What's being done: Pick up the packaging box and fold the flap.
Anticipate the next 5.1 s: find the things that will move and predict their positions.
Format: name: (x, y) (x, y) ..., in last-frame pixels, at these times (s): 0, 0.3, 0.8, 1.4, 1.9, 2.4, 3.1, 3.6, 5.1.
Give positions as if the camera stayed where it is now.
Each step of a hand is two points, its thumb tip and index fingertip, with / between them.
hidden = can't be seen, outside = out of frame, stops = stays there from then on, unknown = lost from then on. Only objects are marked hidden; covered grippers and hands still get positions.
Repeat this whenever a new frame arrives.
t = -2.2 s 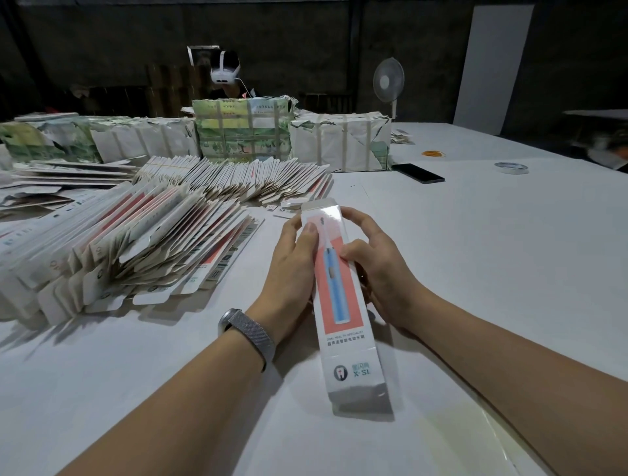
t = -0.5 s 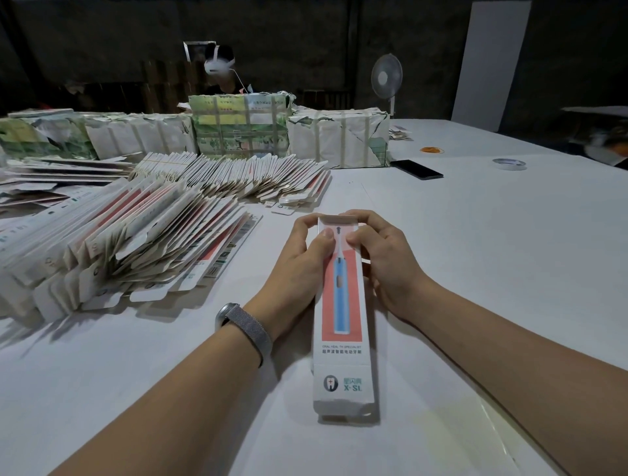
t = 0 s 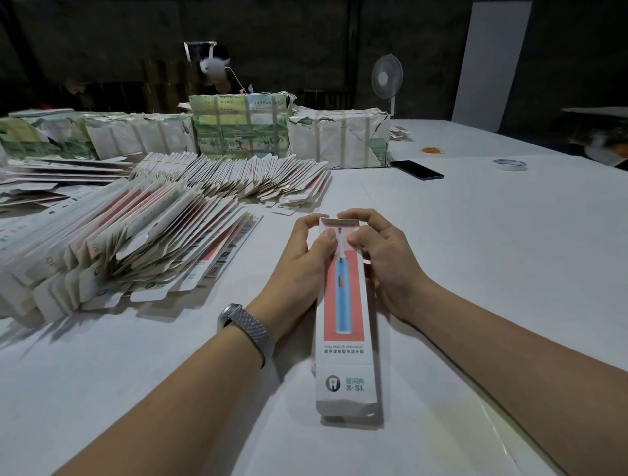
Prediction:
white and pink toothbrush box: (343, 308) (347, 317) (350, 320) (349, 320) (351, 321) (348, 322) (346, 320) (348, 305) (372, 296)
left hand: (331, 227)/(333, 221) (342, 233)/(339, 226) (350, 238)/(345, 230) (348, 238)/(342, 230) (354, 240)/(347, 221) (354, 239)/(350, 223) (343, 236)/(344, 228) (326, 226)/(327, 218) (322, 219)/(327, 217)
right hand: (349, 234)/(338, 225) (348, 224)/(349, 230) (344, 222)/(349, 238) (345, 229)/(347, 243) (351, 224)/(348, 237) (354, 220)/(346, 234) (354, 218)/(341, 232) (347, 219)/(349, 213) (327, 258)/(331, 231)

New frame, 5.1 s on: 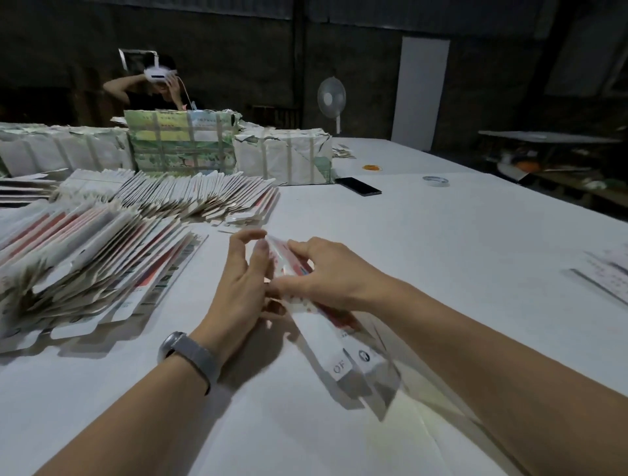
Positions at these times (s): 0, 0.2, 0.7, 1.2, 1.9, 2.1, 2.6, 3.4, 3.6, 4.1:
white and pink toothbrush box: (316, 309) (354, 288) outside outside hidden hidden hidden hidden hidden hidden
white and pink toothbrush box: hidden hidden hidden hidden hidden hidden (167, 275) (282, 251) (277, 287) (275, 302)
left hand: (266, 238)/(270, 236) (292, 255)/(293, 231) (305, 292)/(291, 258) (282, 314)/(290, 295) (260, 267)/(273, 264) (220, 268)/(230, 255) (177, 282)/(173, 266) (252, 263)/(239, 239) (256, 258)/(252, 241) (256, 237)/(268, 231)
right hand: (271, 276)/(276, 249) (325, 264)/(323, 219) (612, 267)/(607, 242) (616, 257)/(610, 233) (279, 263)/(266, 256) (286, 264)/(271, 262) (280, 270)/(268, 273) (286, 238)/(307, 216) (280, 258)/(291, 226) (271, 239)/(259, 261)

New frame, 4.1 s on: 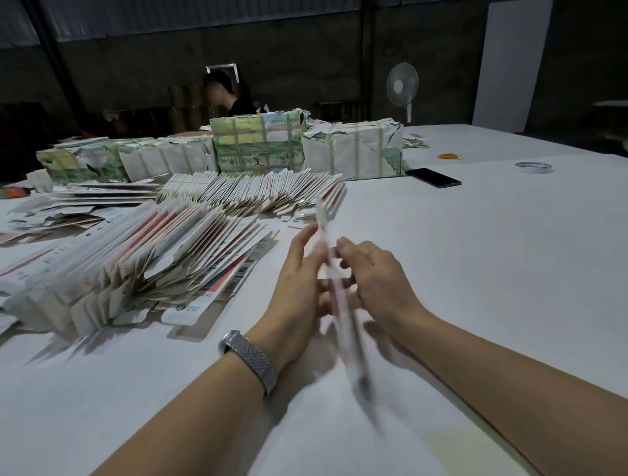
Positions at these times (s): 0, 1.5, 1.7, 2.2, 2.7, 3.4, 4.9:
white and pink toothbrush box: (341, 299) (346, 310) (344, 311) (344, 310) (346, 312) (346, 326) (353, 332)
left hand: (322, 234)/(334, 227) (327, 246)/(352, 266) (332, 240)/(354, 265) (339, 242)/(352, 256) (331, 238)/(339, 244) (316, 241)/(325, 241) (329, 248)/(334, 245)
right hand: (337, 236)/(325, 258) (354, 232)/(351, 215) (355, 232)/(358, 215) (354, 230)/(362, 213) (353, 230)/(354, 215) (340, 240)/(331, 237) (347, 253)/(342, 249)

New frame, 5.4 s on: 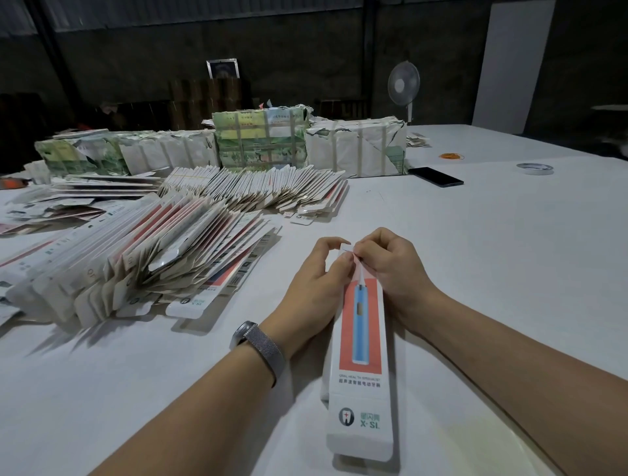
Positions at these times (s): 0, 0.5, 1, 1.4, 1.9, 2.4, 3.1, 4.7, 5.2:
white and pink toothbrush box: (360, 337) (362, 338) (365, 342) (363, 343) (360, 342) (356, 339) (355, 325) outside outside
left hand: (347, 247)/(350, 249) (356, 249)/(353, 251) (360, 253)/(358, 247) (357, 253)/(355, 244) (357, 253)/(356, 244) (349, 249)/(350, 247) (336, 243)/(335, 236) unknown
right hand: (354, 246)/(360, 255) (349, 249)/(354, 256) (360, 247)/(354, 253) (364, 247)/(355, 249) (369, 239)/(360, 245) (366, 242)/(360, 251) (346, 244)/(357, 237) outside unknown

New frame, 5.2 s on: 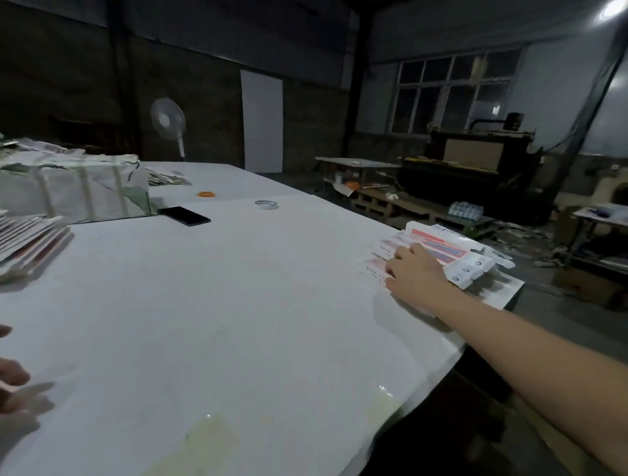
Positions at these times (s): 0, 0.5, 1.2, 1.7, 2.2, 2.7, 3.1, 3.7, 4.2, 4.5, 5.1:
white and pink toothbrush box: (352, 283) (396, 286) hidden hidden hidden hidden hidden hidden hidden hidden hidden
white and pink toothbrush box: hidden hidden hidden hidden outside outside outside outside outside outside (3, 399)

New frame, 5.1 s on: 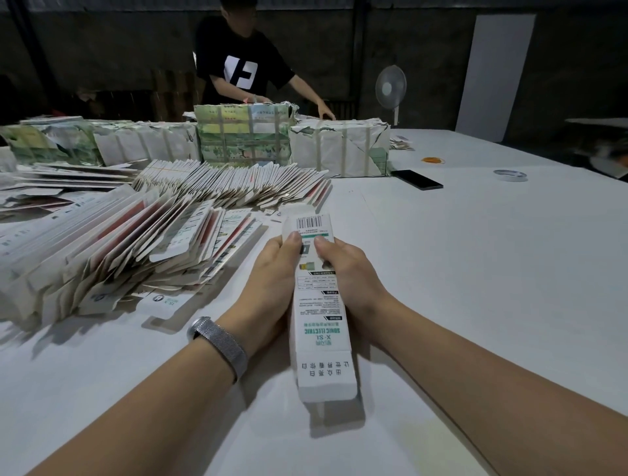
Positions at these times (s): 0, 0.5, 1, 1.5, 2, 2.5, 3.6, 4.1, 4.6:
white and pink toothbrush box: (319, 297) (320, 300) (317, 305) (315, 309) (319, 317) (315, 319) (326, 324) (328, 324) (333, 328)
left hand: (297, 234)/(311, 242) (302, 233)/(301, 220) (296, 240)/(306, 231) (295, 243)/(304, 234) (306, 242)/(311, 234) (308, 242)/(313, 225) (311, 245)/(324, 233) (318, 249)/(330, 235) (324, 253)/(332, 234)
right hand: (313, 239)/(296, 249) (317, 237)/(314, 217) (314, 238)/(314, 226) (314, 242)/(311, 234) (323, 235)/(333, 225) (318, 234)/(314, 233) (324, 244)/(324, 240) (318, 243)/(323, 242) (320, 242)/(324, 246)

